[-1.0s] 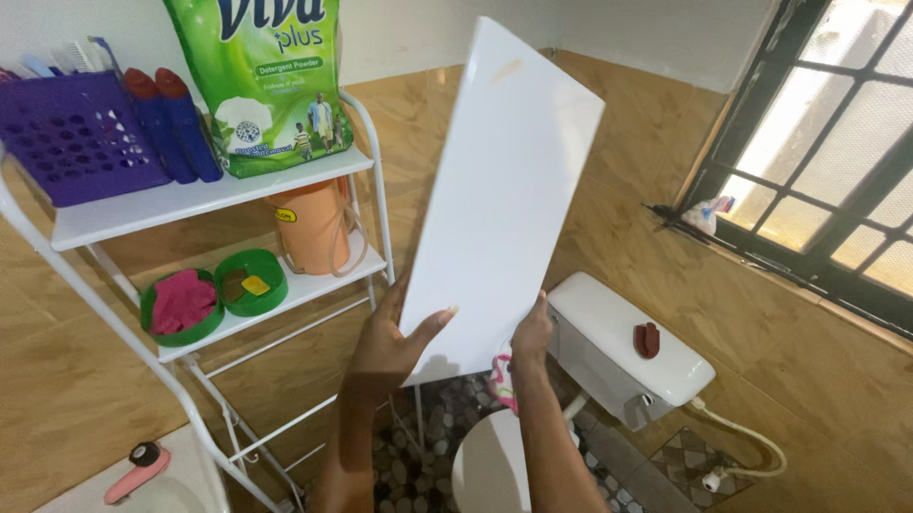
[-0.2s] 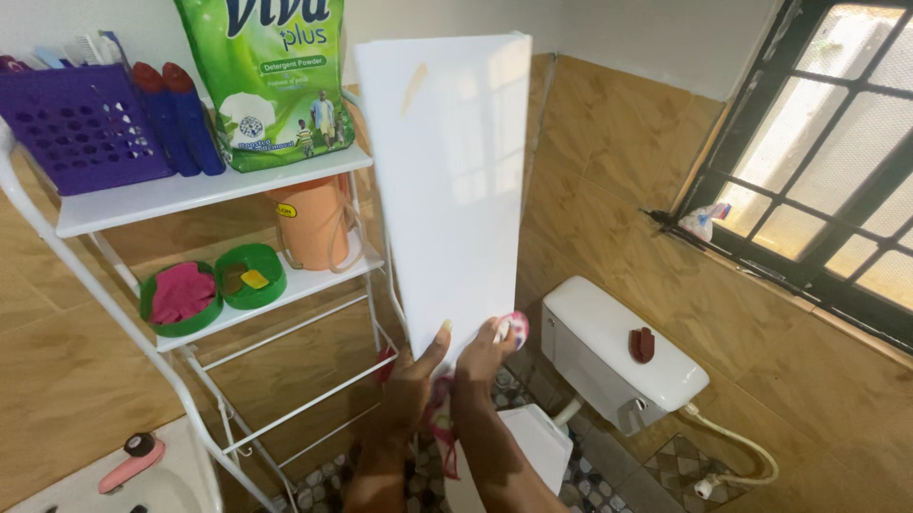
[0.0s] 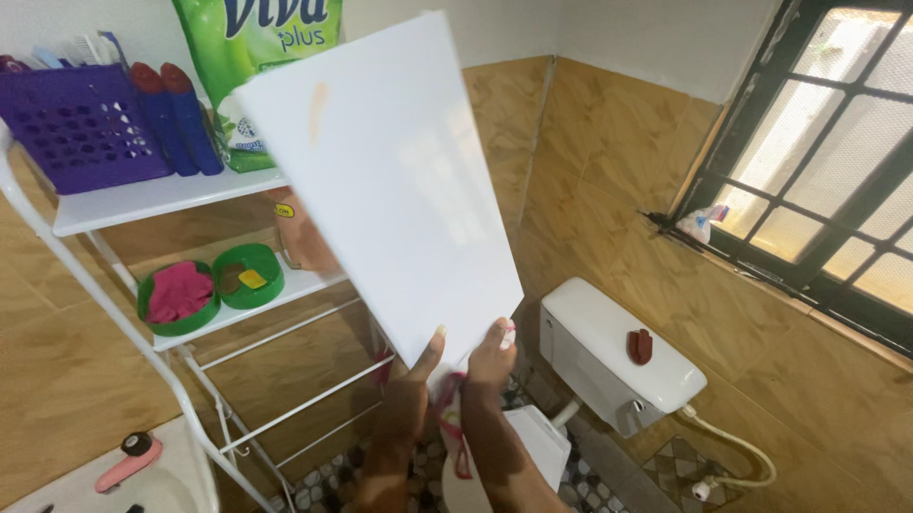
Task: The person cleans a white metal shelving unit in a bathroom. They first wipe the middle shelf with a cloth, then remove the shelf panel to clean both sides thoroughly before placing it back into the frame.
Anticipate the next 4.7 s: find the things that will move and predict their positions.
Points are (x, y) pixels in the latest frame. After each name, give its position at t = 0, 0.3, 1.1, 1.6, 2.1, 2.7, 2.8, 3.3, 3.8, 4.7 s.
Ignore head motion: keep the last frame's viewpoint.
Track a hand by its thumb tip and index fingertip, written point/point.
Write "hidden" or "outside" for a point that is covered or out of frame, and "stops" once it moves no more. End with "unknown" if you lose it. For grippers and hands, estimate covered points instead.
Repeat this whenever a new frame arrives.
white shelf panel: (399, 207) (369, 299) (339, 399) (318, 386) (316, 378) (307, 367) stops
pink and white cloth: (455, 420) (501, 414) (433, 447) (384, 431) (365, 414) (363, 405) (363, 405) (362, 405) (373, 408) (371, 410)
left hand: (437, 338)/(439, 320) (337, 366)/(356, 331) (240, 482)/(241, 440) (220, 472)/(224, 445) (250, 452)/(256, 441) (273, 426)/(266, 418) (272, 426)/(266, 417) (267, 418)/(268, 411) (270, 419)/(275, 423) (262, 431)/(269, 432)
right hand: (504, 321)/(486, 323) (530, 322)/(516, 331) (441, 402)/(438, 407) (385, 386)/(386, 390) (367, 370)/(372, 366) (368, 359)/(369, 358) (367, 360)/(370, 361) (368, 359)/(373, 362) (362, 354)/(366, 366) (365, 364)/(367, 369)

